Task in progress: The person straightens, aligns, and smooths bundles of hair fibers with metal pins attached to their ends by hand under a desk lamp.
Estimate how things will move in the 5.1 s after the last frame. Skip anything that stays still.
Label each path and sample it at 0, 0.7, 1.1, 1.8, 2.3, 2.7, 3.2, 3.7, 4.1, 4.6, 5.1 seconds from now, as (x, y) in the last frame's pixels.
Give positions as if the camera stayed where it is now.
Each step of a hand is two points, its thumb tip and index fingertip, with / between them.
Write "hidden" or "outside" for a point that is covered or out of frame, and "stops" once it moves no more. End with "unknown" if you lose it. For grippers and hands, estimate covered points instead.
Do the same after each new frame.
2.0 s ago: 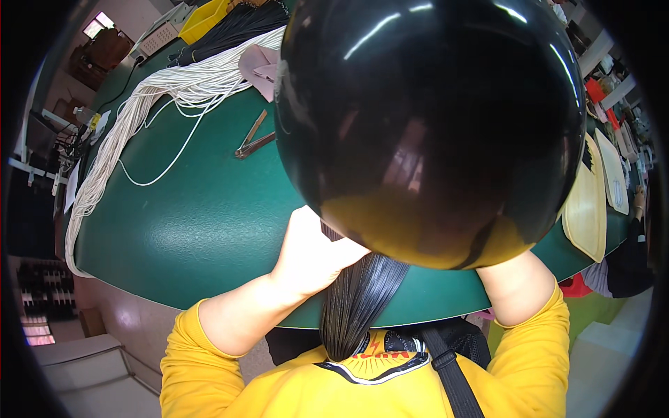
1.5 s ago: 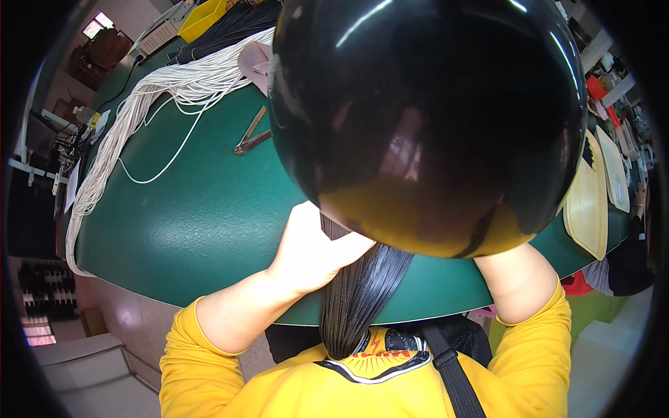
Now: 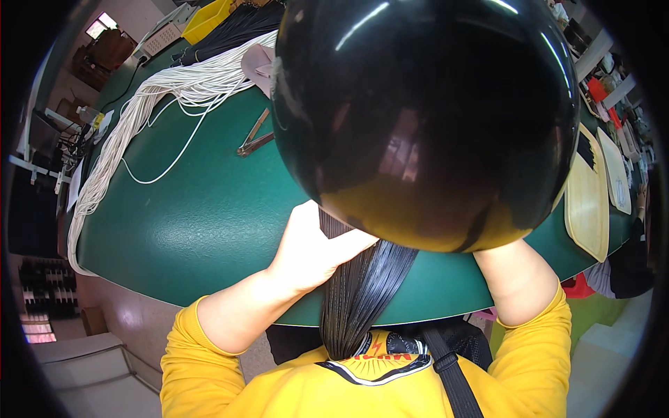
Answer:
left hand: (377, 232)/(376, 209) (382, 230)/(376, 208) (377, 231)/(374, 206) (383, 236)/(378, 211) (381, 232)/(378, 213) (382, 230)/(382, 212) (382, 232)/(378, 218) stops
right hand: (404, 185)/(406, 133) (387, 195)/(380, 154) (387, 192)/(381, 146) (402, 199)/(398, 155) (391, 197)/(385, 153) (399, 209)/(391, 166) (401, 212)/(392, 169) (407, 211)/(399, 169) (408, 215)/(400, 174) (417, 219)/(409, 178) (420, 224)/(414, 184)

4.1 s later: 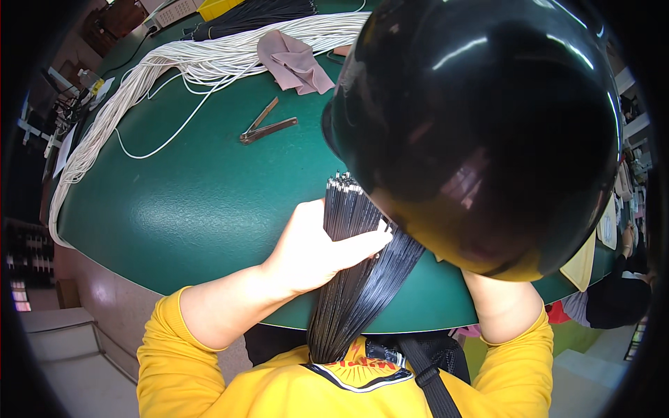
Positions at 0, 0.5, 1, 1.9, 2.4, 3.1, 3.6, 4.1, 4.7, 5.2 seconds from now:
right hand: (405, 225)/(403, 184) (413, 230)/(411, 189) (416, 235)/(415, 195) (417, 240)/(417, 202) (420, 237)/(421, 199) (411, 227)/(410, 188) (417, 232)/(416, 194) (419, 234)/(419, 196) (419, 239)/(419, 201) (421, 238)/(421, 202)

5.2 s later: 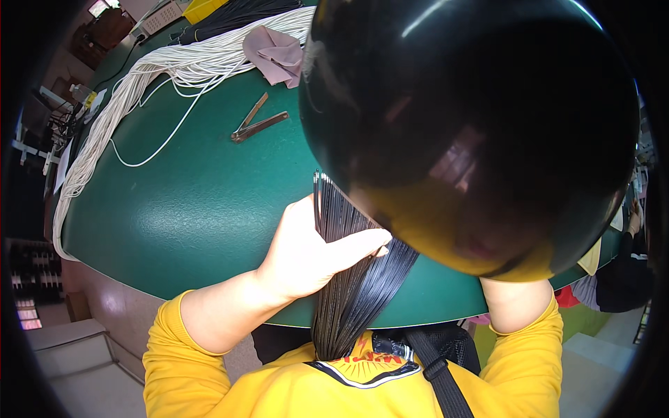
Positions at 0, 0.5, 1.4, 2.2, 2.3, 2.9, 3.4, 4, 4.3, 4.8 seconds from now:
left hand: (383, 238)/(375, 231) (378, 234)/(376, 216) (384, 236)/(378, 218) unknown

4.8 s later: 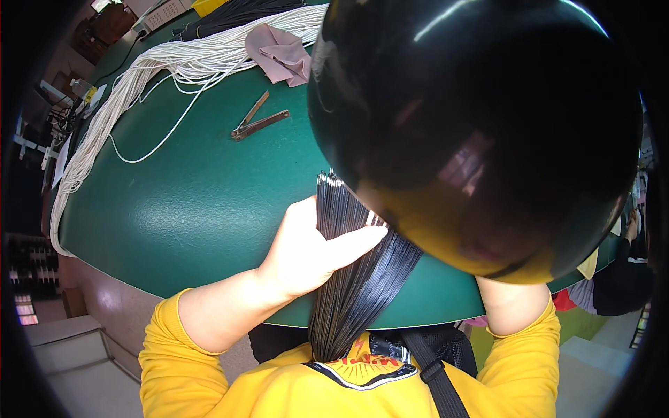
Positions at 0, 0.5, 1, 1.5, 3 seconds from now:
bundle of black fibers with metal tips: (363, 268) (366, 268) (363, 270) (361, 270) (343, 267)
left hand: (381, 232)/(372, 228) (382, 231)/(374, 226) (384, 241)/(376, 228) (380, 236)/(371, 233) (367, 210)/(362, 220)

